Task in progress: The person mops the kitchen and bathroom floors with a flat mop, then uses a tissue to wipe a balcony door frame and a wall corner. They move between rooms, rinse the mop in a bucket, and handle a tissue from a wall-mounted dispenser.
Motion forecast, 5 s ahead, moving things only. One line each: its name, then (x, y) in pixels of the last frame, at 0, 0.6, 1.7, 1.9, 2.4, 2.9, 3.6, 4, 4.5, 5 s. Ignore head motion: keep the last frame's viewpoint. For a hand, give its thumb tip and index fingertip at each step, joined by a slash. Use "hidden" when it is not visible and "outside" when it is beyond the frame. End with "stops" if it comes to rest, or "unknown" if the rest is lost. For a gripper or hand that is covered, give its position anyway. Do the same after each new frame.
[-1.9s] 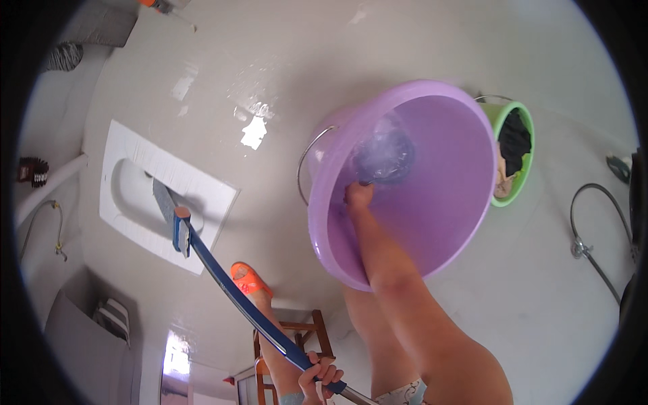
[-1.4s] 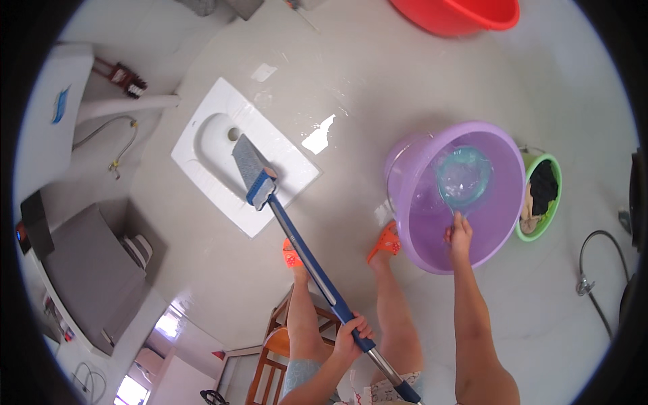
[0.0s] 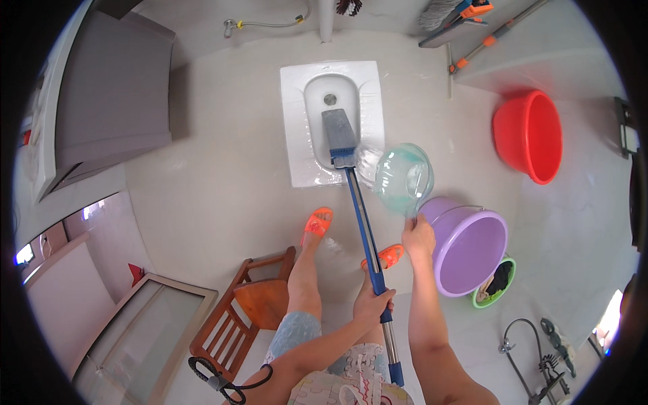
blue flat mop with gray pad: (368, 243) (374, 246) (392, 250) (400, 256) (385, 245) (383, 247) (383, 247) (382, 259) (377, 251) (374, 238)
translucent green water ladle: (405, 179) (480, 251) (446, 236) (446, 236) (446, 236) (446, 236) (446, 236) (446, 236) (446, 236) (445, 241)
left hand: (394, 291)/(387, 290) (397, 285)/(390, 286) (391, 225)/(389, 232) (400, 240)/(398, 245) (385, 214)/(381, 218) (380, 213)/(378, 218) (378, 212)/(376, 215) (396, 272)/(392, 276) (389, 277)/(383, 278) (388, 282)/(384, 279)
right hand: (410, 221)/(415, 226) (466, 282)/(464, 284) (416, 388)/(425, 385) (425, 388)/(430, 384) (408, 383)/(417, 378) (414, 389)/(424, 383) (414, 393)/(421, 389) (392, 349)/(399, 345) (450, 254)/(446, 256) (424, 235)/(428, 238)

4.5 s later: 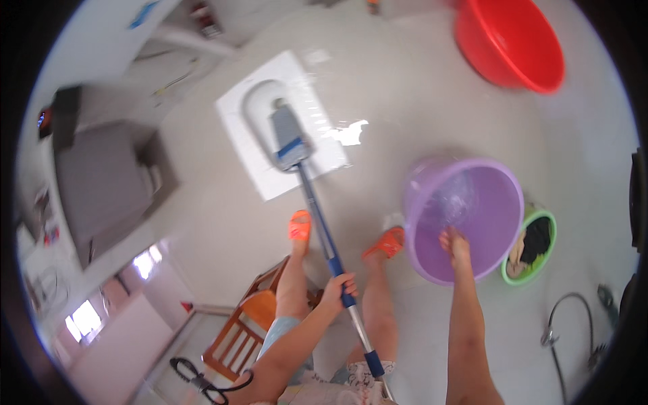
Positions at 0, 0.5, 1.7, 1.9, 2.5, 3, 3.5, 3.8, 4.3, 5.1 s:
blue flat mop with gray pad: (329, 248) (323, 235) (328, 245) (327, 244) (321, 240) (316, 243) (327, 251) (359, 252) (333, 258) (349, 257)
translucent green water ladle: (452, 200) (455, 208) (407, 215) (343, 182) (301, 158) (388, 121) (444, 223) (438, 222) (438, 222) hidden
left hand: (351, 275)/(345, 277) (345, 282)/(341, 279) (357, 275)/(351, 278) (356, 275)/(350, 279) (349, 282)/(338, 268) (342, 280)/(337, 280) (355, 272)/(349, 275) (381, 256)/(375, 259) (372, 253)/(369, 259) (289, 329)/(303, 356)
right hand: (448, 228)/(446, 231) (426, 208)/(435, 210) (413, 278)/(419, 284) (362, 235)/(369, 241) (320, 205)/(327, 203) (386, 192)/(395, 185) (442, 252)/(449, 249) (347, 399)/(349, 397) (377, 385)/(401, 386) unknown

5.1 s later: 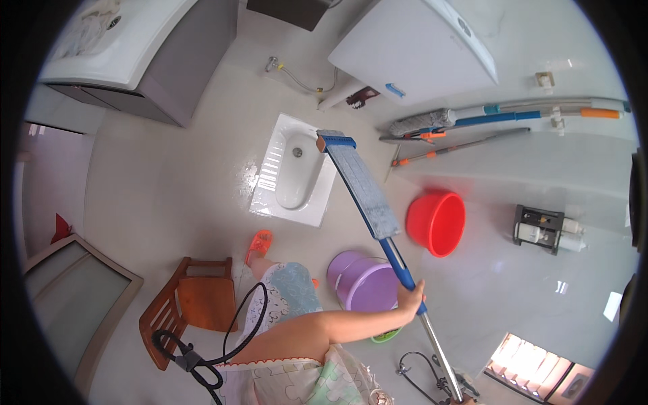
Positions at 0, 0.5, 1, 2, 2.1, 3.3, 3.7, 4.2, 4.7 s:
blue flat mop with gray pad: (402, 273) (434, 250) (448, 239) (506, 281) (507, 282) (502, 290) (508, 276) (505, 174) (459, 82)
left hand: (421, 278)/(417, 287) (464, 264)/(457, 274) (447, 241)/(444, 245) (325, 163)/(328, 160) (326, 163)/(329, 161) (326, 177)/(324, 179) (320, 183)/(319, 180) (298, 190)/(296, 184) (284, 216)/(279, 212)
right hand: (452, 399)/(460, 396) (500, 362)/(494, 353) (530, 300)/(516, 301) (570, 340)/(561, 344) (571, 340)/(561, 345) (575, 345)/(563, 351) (584, 330)/(574, 336) (582, 187)/(570, 192) (503, 91)/(496, 100)

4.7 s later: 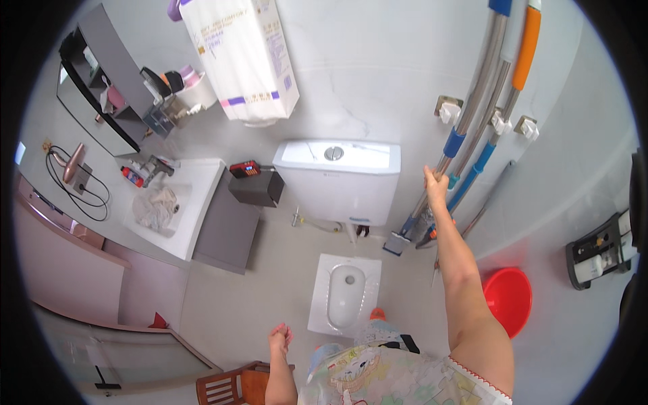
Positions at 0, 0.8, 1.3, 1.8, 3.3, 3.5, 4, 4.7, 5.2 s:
blue flat mop with gray pad: (446, 162) (439, 145) stops
translucent green water ladle: hidden hidden hidden (412, 382) (408, 383) (407, 382) (412, 375) (425, 349) (408, 387)
left hand: (284, 326)/(283, 324) (296, 315)/(293, 312) (301, 302)/(300, 298) (328, 309)/(330, 302) (344, 324)/(344, 321) (343, 324)/(344, 322) (347, 323)/(348, 321) (355, 303)/(353, 303) (353, 334)/(351, 328)
right hand: (425, 166)/(427, 179) (426, 153)/(432, 155) (429, 298)/(430, 301) outside (397, 393)/(398, 392) (398, 393)/(396, 396) (398, 398)/(398, 399) (403, 366)/(408, 366) (400, 394)/(398, 394)

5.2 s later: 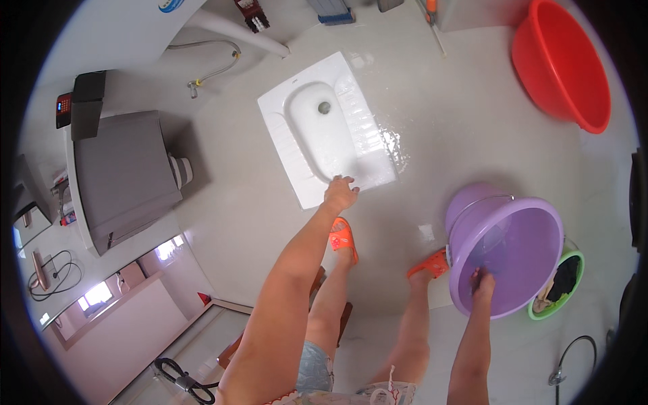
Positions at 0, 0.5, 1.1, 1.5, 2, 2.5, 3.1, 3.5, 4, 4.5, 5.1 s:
left hand: (358, 189)/(352, 181) (296, 171)/(306, 152) (71, 80)/(83, 72) unknown
right hand: (485, 264)/(481, 265) (490, 274)/(488, 277) (359, 249)/(375, 241) (349, 199)/(351, 194) (261, 181)/(273, 177) (239, 197)/(252, 193) (77, 84)/(85, 78) unknown

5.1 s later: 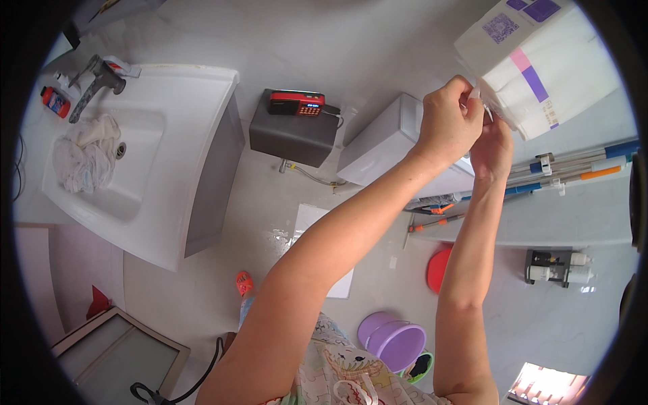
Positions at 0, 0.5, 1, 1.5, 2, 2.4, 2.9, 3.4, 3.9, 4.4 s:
white and purple tissue pack: (542, 63) (543, 67) (557, 73) (568, 59) (562, 56) (550, 70) (550, 70) (550, 70) (550, 70) (574, 74)
white tissue: (481, 99) (489, 115) (490, 134) (470, 102) (469, 92) (446, 112) (482, 106) (484, 105) (496, 106) (491, 112)
left hand: (475, 95)/(473, 102) (486, 112)/(478, 121) (490, 135)/(484, 141) (475, 106)/(460, 87) (462, 97)/(497, 59) (455, 93)/(497, 57) (470, 100)/(507, 60) (477, 109)/(513, 74) (479, 102)/(524, 83) (501, 101)/(548, 96)
right hand: (496, 109)/(484, 98) (494, 124)/(479, 116) (495, 146)/(485, 140) (483, 110)/(474, 103) (476, 87)/(465, 80) (460, 101)/(451, 107) (483, 96)/(481, 95) (483, 99)/(477, 102) (495, 100)/(493, 105) (493, 108)/(489, 113)

